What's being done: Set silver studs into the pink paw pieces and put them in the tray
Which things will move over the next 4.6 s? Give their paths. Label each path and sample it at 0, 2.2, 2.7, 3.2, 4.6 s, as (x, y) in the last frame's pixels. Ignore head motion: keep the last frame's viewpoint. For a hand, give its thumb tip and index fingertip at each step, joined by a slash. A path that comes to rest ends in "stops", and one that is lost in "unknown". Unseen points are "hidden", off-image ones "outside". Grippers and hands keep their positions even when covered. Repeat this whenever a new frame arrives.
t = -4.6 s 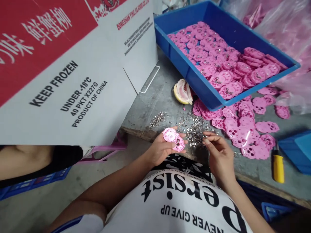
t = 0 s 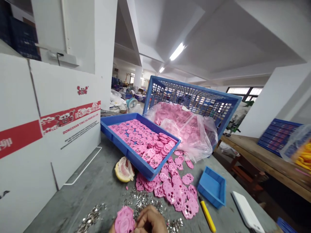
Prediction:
right hand: outside/(137, 232) outside/(146, 229) unknown

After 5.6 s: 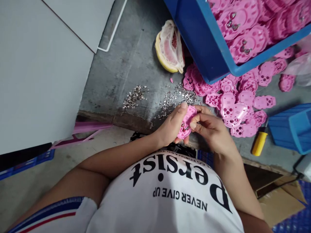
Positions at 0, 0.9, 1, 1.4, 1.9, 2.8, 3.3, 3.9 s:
pink plastic paw piece: (187, 122) (193, 124) (195, 125) (190, 139) (181, 144) (182, 140) (188, 128) (185, 133)
left hand: (187, 102)/(198, 116) (201, 112)/(203, 115) (204, 125)/(204, 117) (196, 149)/(197, 135) (189, 153)/(188, 140) (195, 146)/(189, 134) (206, 135)/(193, 120) (205, 141)/(191, 127)
right hand: (189, 122)/(191, 129) (198, 124)/(196, 121) unknown

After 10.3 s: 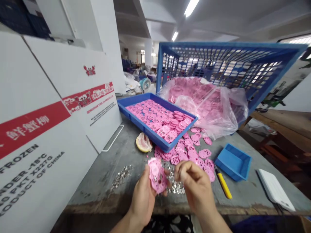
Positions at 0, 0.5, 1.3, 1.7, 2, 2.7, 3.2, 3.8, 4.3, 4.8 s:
pink plastic paw piece: (157, 175) (154, 168) (137, 187) (123, 176) (127, 173) (133, 167) (141, 171) (143, 164) (135, 166) (139, 166)
left hand: (153, 161)/(163, 162) (152, 168)/(154, 157) (138, 184)/(139, 175) (123, 176)/(124, 166) (127, 172)/(128, 164) (133, 167)/(135, 158) (141, 173)/(144, 162) (144, 166)/(144, 157) (133, 162)/(140, 156) (142, 163)/(143, 158)
right hand: (180, 173)/(180, 179) (165, 171)/(167, 177) (154, 167)/(151, 166) (164, 181)/(163, 178) (162, 179)/(160, 176) (154, 187)/(152, 182) (164, 189)/(161, 185) (163, 183)/(161, 184) (151, 187)/(152, 189) (164, 176)/(163, 179)

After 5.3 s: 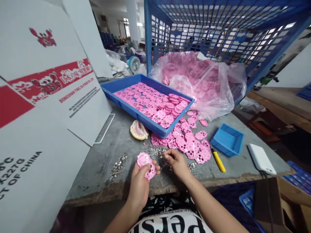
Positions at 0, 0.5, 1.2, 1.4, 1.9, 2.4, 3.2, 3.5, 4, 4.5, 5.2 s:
pink plastic paw piece: (146, 166) (151, 164) (152, 166) (151, 166) (151, 151) (153, 158) (153, 157) (153, 156) (145, 149) (148, 104) (150, 110)
left hand: (153, 163)/(150, 159) (161, 164)/(153, 158) (164, 166)/(154, 158) (163, 168)/(153, 160) (150, 150)/(154, 144) (153, 160)/(151, 142) (154, 159)/(149, 141) (153, 157)/(150, 141) (152, 152)/(148, 142) (147, 107)/(147, 100) (148, 110)/(149, 105)
right hand: (164, 155)/(163, 156) (161, 162)/(163, 163) (161, 166)/(164, 168) (159, 170)/(163, 171) (174, 146)/(177, 149) (164, 159)/(167, 162) (160, 158)/(162, 165) (162, 158)/(166, 160) (184, 164)/(186, 166) (206, 166)/(207, 166) (207, 163)/(206, 166)

